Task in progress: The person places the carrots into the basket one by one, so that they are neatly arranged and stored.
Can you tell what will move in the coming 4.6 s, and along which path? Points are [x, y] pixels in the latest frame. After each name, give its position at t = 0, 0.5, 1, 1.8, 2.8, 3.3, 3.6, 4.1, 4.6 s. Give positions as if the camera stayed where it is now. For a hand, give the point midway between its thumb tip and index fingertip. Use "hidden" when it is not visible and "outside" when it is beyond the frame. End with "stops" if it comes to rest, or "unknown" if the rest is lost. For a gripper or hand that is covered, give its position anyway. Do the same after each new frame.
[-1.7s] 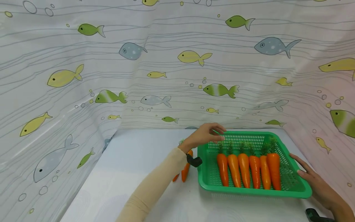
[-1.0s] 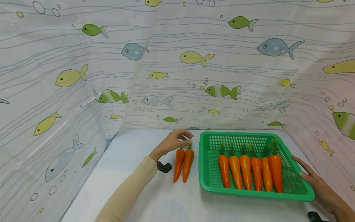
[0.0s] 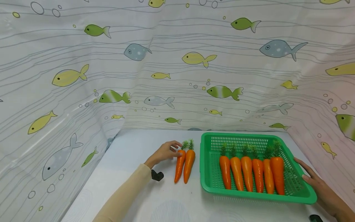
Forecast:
orange carrot with green top: [180, 165] [180, 165] [179, 166] [178, 163] [182, 152] [188, 147] [194, 146] [205, 145] [219, 148]
left hand: [179, 151] [181, 153] [181, 154] [180, 154] [182, 140] [189, 136] [195, 134] [207, 135] [220, 137]

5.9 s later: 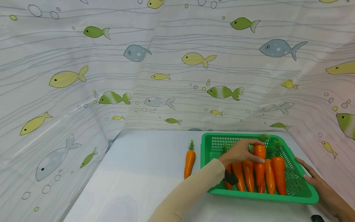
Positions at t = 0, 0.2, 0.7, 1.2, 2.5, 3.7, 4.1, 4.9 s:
orange carrot with green top: [260, 164] [263, 168] [268, 172] stops
left hand: [262, 154] [266, 158] [268, 163] [265, 162] [199, 144] [190, 154] [191, 155] [188, 154]

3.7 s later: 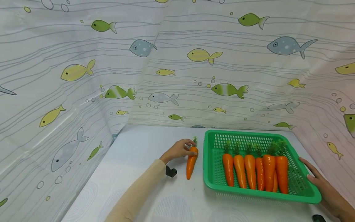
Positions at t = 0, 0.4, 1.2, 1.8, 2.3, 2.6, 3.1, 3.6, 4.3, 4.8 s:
orange carrot with green top: [191, 162] [191, 162] [189, 160] [190, 152] [195, 148] [198, 146] [207, 145] [221, 148] [238, 152] [250, 158]
left hand: [193, 151] [194, 152] [191, 151] [191, 142] [195, 137] [199, 135] [207, 132] [222, 135] [239, 139] [252, 146]

